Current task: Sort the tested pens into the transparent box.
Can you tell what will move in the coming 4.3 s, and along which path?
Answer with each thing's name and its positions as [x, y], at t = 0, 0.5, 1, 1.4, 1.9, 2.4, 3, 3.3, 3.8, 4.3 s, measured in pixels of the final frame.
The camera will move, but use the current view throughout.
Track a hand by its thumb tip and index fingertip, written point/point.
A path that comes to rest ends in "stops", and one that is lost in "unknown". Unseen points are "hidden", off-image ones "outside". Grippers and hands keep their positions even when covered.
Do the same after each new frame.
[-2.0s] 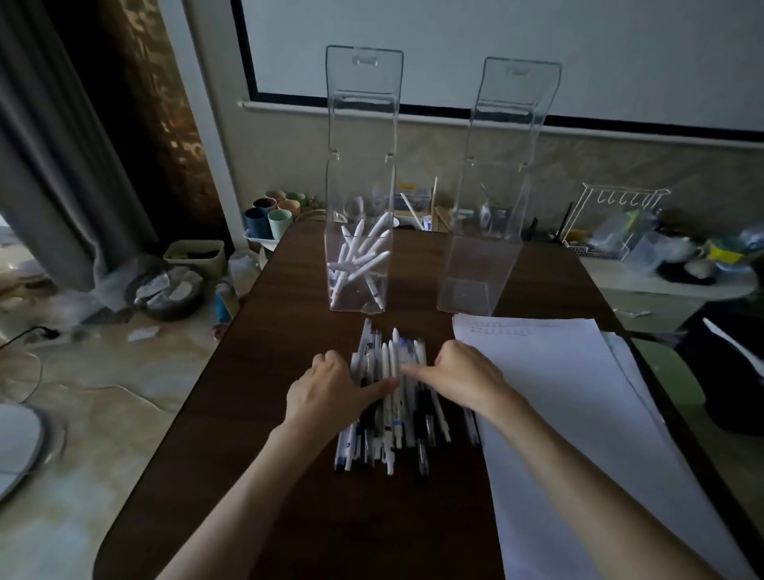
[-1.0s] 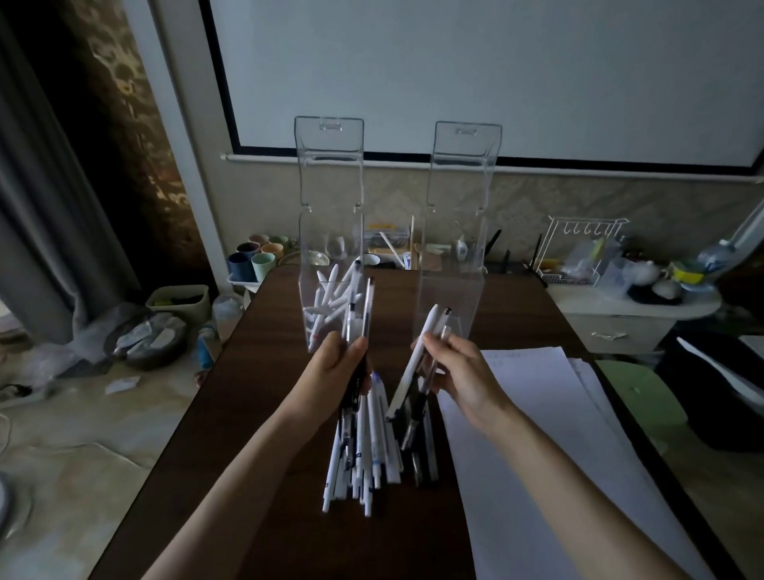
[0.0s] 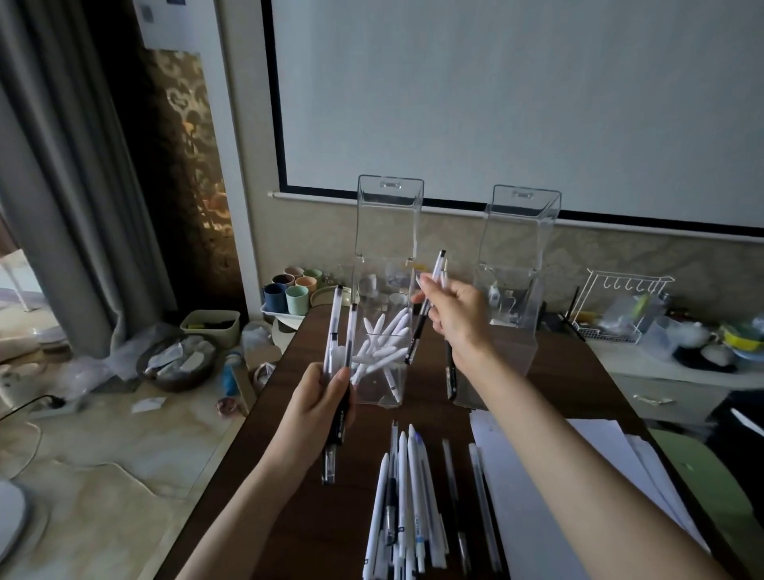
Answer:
bunch of clear and black pens: [338, 383] [414, 371] [442, 367] [457, 376] [432, 389] [463, 305] [487, 347] [487, 347] [487, 347] hidden
bunch of black and white pens: [436, 313] [533, 269] [521, 305] [511, 335] [498, 372] [498, 372] [498, 372] [498, 372] [498, 372] hidden
small bunch of black-grip pens: hidden hidden hidden hidden hidden hidden [388, 500] [388, 500] [395, 487] [418, 386]
small bunch of translucent pens: [473, 507] [473, 507] [473, 507] [473, 507] [473, 507] [473, 507] [473, 507] [473, 507] [471, 499] [526, 350]
left hand: [348, 369]/[343, 391] [423, 362]/[419, 381] [453, 369]/[450, 383] [463, 392]/[462, 402] [451, 367]/[454, 392] [474, 272]/[483, 284] [442, 373]/[430, 374] [418, 470]/[359, 461] [412, 463]/[396, 489] [426, 361]/[434, 380]
right hand: [424, 280]/[416, 289] [538, 230]/[536, 240] [450, 352]/[439, 363] [481, 336]/[466, 343] [591, 249]/[585, 261] [549, 310]/[544, 316] [505, 401]/[507, 414] [441, 462]/[482, 468] [445, 473]/[464, 487] [525, 330]/[509, 343]

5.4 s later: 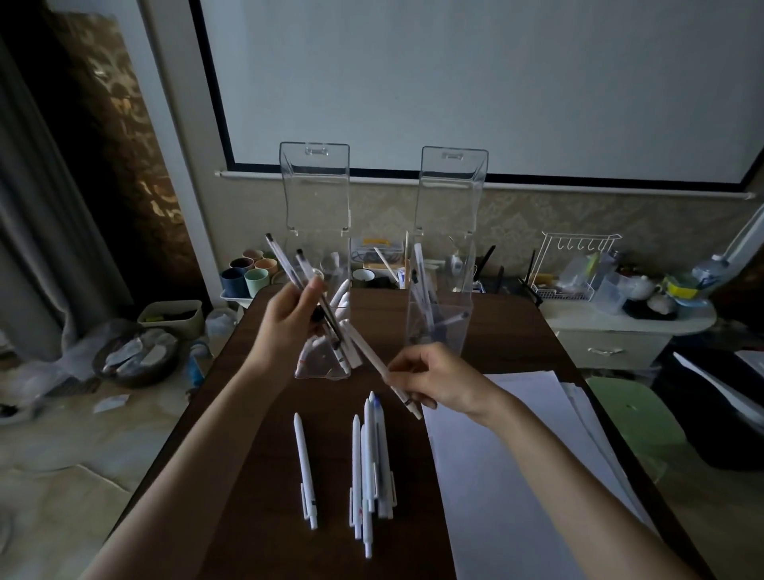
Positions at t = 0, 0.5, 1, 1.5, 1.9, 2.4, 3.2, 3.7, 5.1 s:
small bunch of black-grip pens: [313, 299] [251, 320] [384, 244] [446, 320] [446, 320] [446, 320] [446, 320] hidden hidden
white pen: [381, 368] [316, 244] hidden hidden hidden hidden hidden hidden hidden
bunch of white pens: [364, 476] [364, 476] [364, 476] [364, 476] [364, 476] [358, 472] [355, 421] [288, 198] [319, 308]
white pen: hidden hidden hidden hidden hidden [395, 459] [420, 420] [382, 394] hidden
clear pen with blue cap: [382, 454] [382, 454] [382, 454] [382, 454] [382, 454] [398, 446] [435, 407] [396, 377] [453, 274]
left hand: [319, 280]/[330, 296] [269, 299]/[273, 314] [393, 245]/[396, 249] [369, 331]/[363, 337] [338, 435]/[291, 439] [381, 446]/[327, 436] [370, 395]/[372, 411] [296, 191]/[302, 202] [314, 281]/[297, 288]
right hand: [384, 378]/[383, 379] [313, 256]/[315, 259] [460, 324]/[453, 325] [437, 363]/[433, 365] [355, 437]/[391, 441] [382, 411]/[392, 435] [426, 375]/[419, 398] [388, 346]/[381, 372] [456, 261]/[448, 272]

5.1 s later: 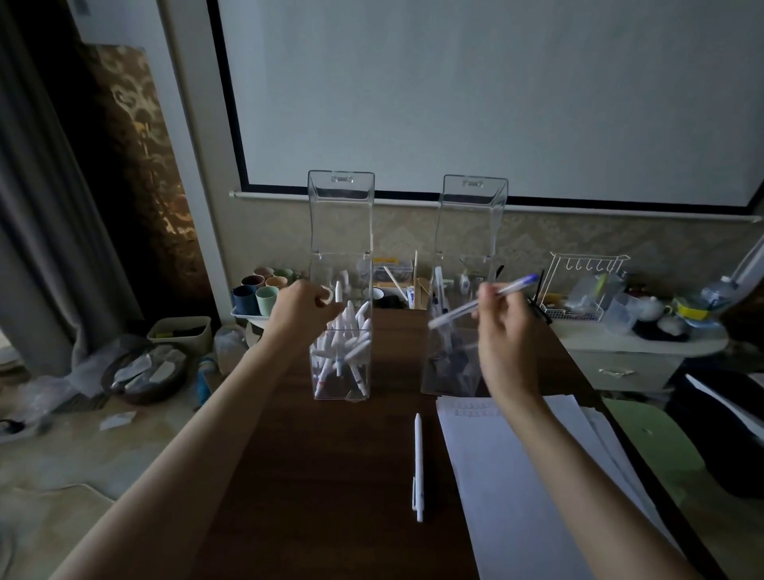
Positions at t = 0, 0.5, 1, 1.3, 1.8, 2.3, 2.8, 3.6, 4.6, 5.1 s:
transparent box with hinged lid: [341, 326] [341, 326] [341, 326] [341, 326] [342, 327] [341, 327] [338, 329] [338, 304] stops
clear pen with blue cap: [483, 301] [453, 347] [453, 347] [453, 347] hidden hidden hidden hidden hidden hidden
white pen: [418, 468] [418, 468] [390, 370] [330, 275] hidden hidden hidden hidden hidden hidden
left hand: [337, 304]/[320, 310] [433, 421]/[400, 428] [384, 352]/[378, 356] [336, 263]/[323, 263] [358, 371]/[305, 315] [348, 366]/[314, 306] [349, 367]/[319, 310] [336, 372]/[300, 346] [459, 349]/[429, 295] [462, 349]/[437, 306]
right hand: [483, 287]/[473, 298] [468, 334]/[479, 325] [445, 385]/[435, 387] [418, 390]/[409, 394] [384, 346]/[378, 313] [391, 189]/[372, 206] [372, 305]/[370, 289] [371, 354]/[387, 333] [529, 199]/[501, 212] [484, 326]/[492, 297]

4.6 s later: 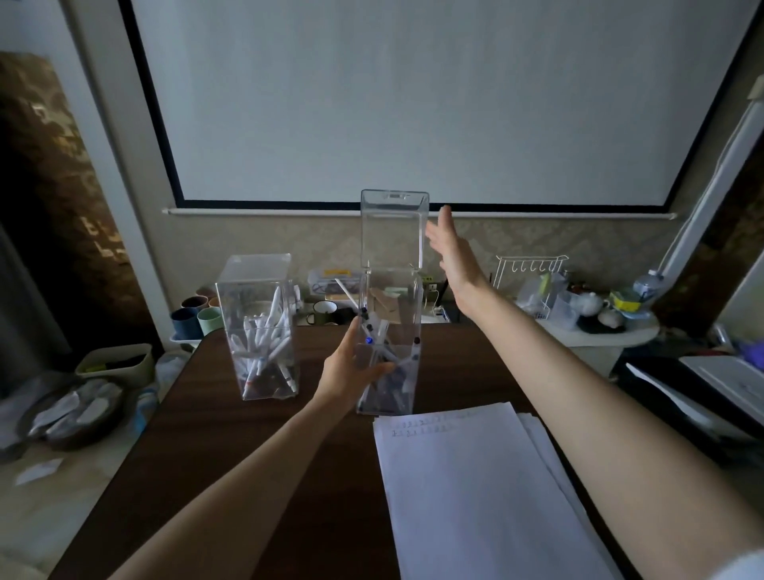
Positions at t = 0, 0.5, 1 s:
transparent box with hinged lid: [390, 342] [390, 342] [365, 329]
left hand: [392, 367]/[361, 312] [394, 367]/[370, 323] [266, 355]/[192, 326]
right hand: [445, 210]/[425, 224] [410, 343]/[420, 311] [363, 341]/[388, 310]

